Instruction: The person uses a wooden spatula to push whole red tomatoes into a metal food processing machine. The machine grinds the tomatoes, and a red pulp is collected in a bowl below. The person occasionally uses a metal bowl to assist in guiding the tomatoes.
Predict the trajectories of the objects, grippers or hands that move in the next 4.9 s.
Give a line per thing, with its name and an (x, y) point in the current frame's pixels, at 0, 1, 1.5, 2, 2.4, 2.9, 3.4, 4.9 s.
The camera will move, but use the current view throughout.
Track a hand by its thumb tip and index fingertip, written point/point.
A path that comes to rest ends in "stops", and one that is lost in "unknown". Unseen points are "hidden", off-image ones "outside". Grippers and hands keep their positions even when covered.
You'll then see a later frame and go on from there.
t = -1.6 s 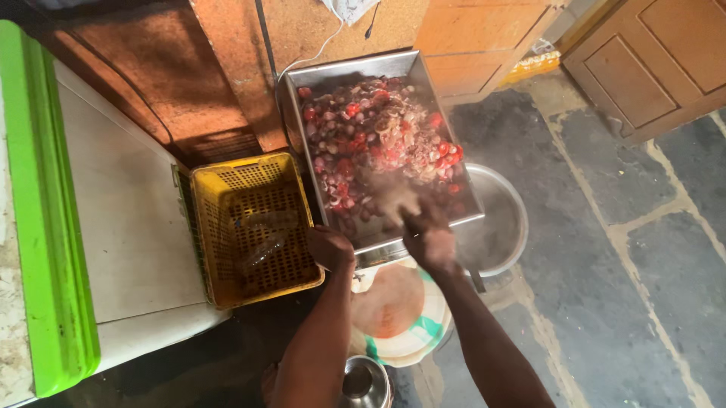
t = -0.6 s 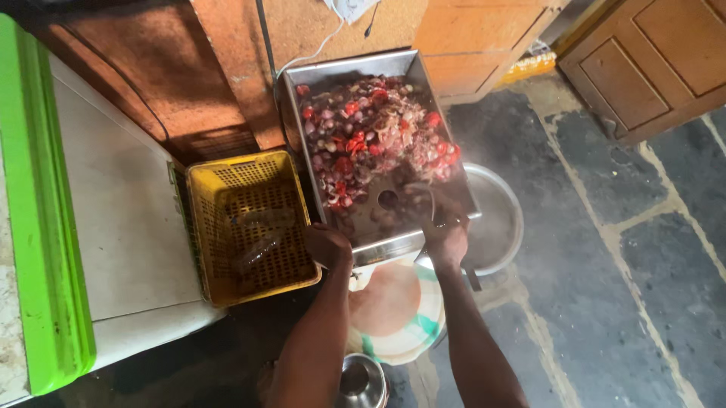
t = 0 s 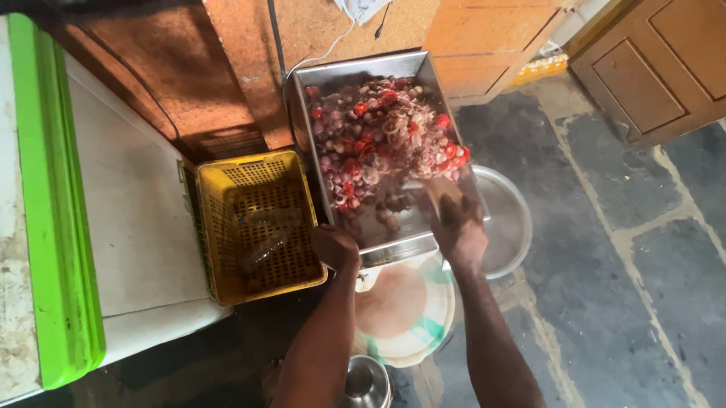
small metal bowl: (437, 196) (422, 196) (429, 193) (431, 188) (428, 185) (397, 201) (372, 193) (427, 193)
right hand: (425, 213)/(436, 202) (425, 222)/(417, 197) (421, 216)/(429, 195) (436, 223)/(435, 200) (425, 217)/(423, 191) (421, 225)/(409, 205) (387, 228)/(377, 204) (427, 221)/(423, 201)

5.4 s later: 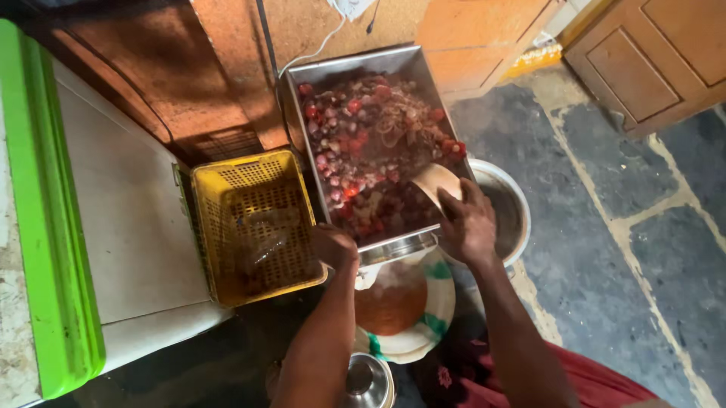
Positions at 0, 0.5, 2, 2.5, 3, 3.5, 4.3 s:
small metal bowl: (437, 185) (397, 200) (417, 186) (442, 191) (416, 195) (417, 174) (440, 190)
right hand: (435, 214)/(436, 196) (420, 214)/(406, 200) (412, 215)/(412, 191) (445, 223)/(443, 199) (425, 217)/(419, 194) (415, 210)/(410, 191) (440, 224)/(434, 201)

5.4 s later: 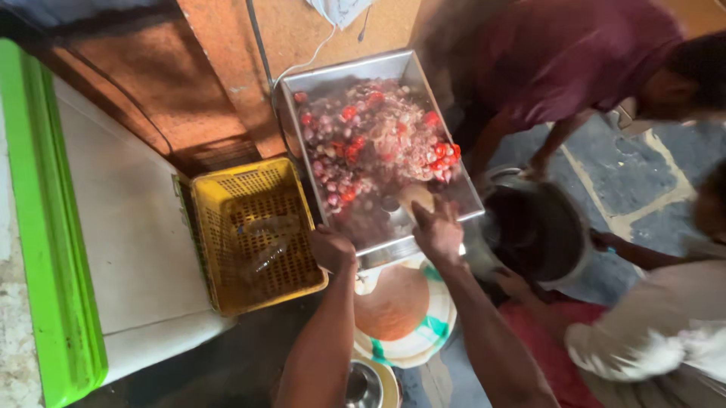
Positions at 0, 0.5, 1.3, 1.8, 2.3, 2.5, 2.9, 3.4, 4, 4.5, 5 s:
small metal bowl: (415, 201) (410, 193) (413, 193) (417, 202) (422, 188) (405, 215) (403, 195) (401, 215) (428, 189) (406, 204) (410, 194)
right hand: (421, 225)/(413, 204) (425, 227)/(410, 212) (423, 216)/(417, 201) (432, 221)/(417, 206) (429, 222)/(419, 206) (422, 235)/(405, 221) (414, 225)/(405, 206) (420, 235)/(405, 218) (423, 216)/(420, 198) (422, 213)/(423, 198) (427, 225)/(411, 209)

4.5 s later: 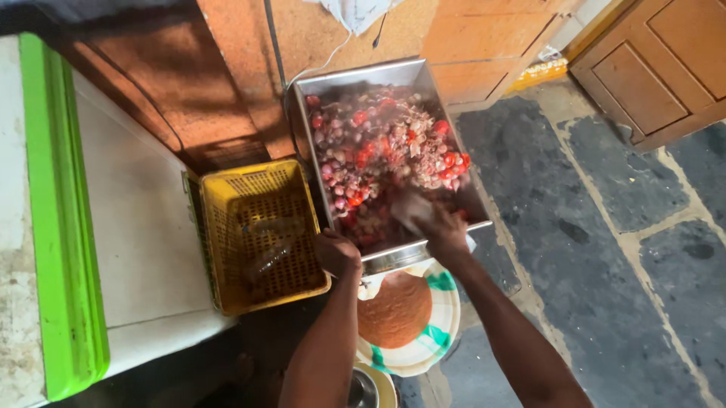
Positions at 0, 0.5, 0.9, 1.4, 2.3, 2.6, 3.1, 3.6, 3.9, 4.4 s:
small metal bowl: (413, 210) (417, 200) (406, 213) (429, 166) (425, 196) (420, 210) (420, 210) (440, 203) (411, 214) (430, 191)
right hand: (429, 219)/(430, 205) (434, 232)/(418, 215) (430, 232)/(410, 220) (419, 210)/(428, 186) (417, 219)/(423, 202) (423, 229)/(415, 208) (421, 232)/(416, 208) (447, 228)/(438, 210) (424, 233)/(410, 212) (427, 226)/(423, 209)

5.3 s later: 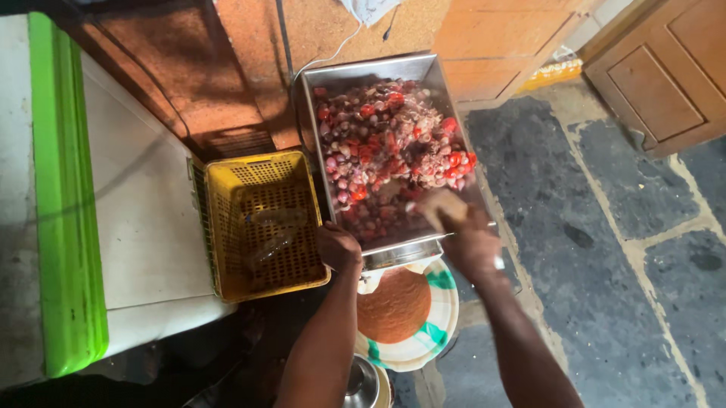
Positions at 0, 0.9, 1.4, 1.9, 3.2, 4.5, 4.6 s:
small metal bowl: (440, 207) (435, 196) (434, 217) (430, 210) (409, 200) (448, 208) (429, 214)
right hand: (443, 240)/(435, 216) (438, 226)/(436, 205) (452, 237)/(463, 214) (424, 228)/(429, 209) (420, 222)/(422, 199) (445, 231)/(463, 211) (438, 238)/(442, 211)

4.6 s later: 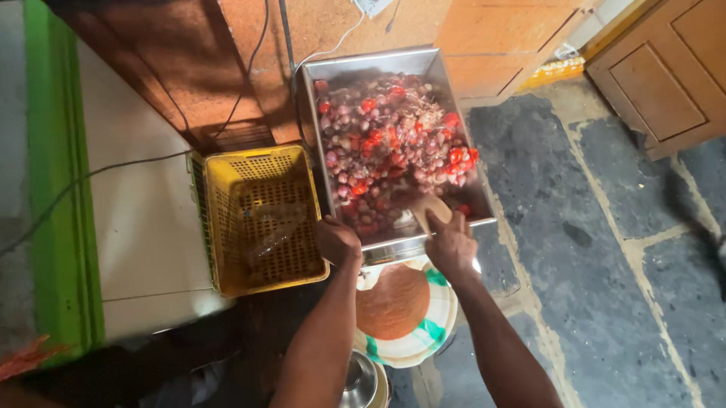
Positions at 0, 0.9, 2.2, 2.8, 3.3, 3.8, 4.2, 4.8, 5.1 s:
small metal bowl: (428, 211) (436, 174) (431, 193) (455, 199) (419, 205) (422, 200) (417, 195) (452, 183) (427, 187)
right hand: (436, 235)/(441, 208) (419, 204)/(430, 181) (421, 216)/(448, 188) (456, 219)/(474, 202) (426, 236)/(420, 207) (424, 220)/(437, 195) (420, 219)/(422, 191) (450, 216)/(457, 192) (431, 214)/(426, 198)

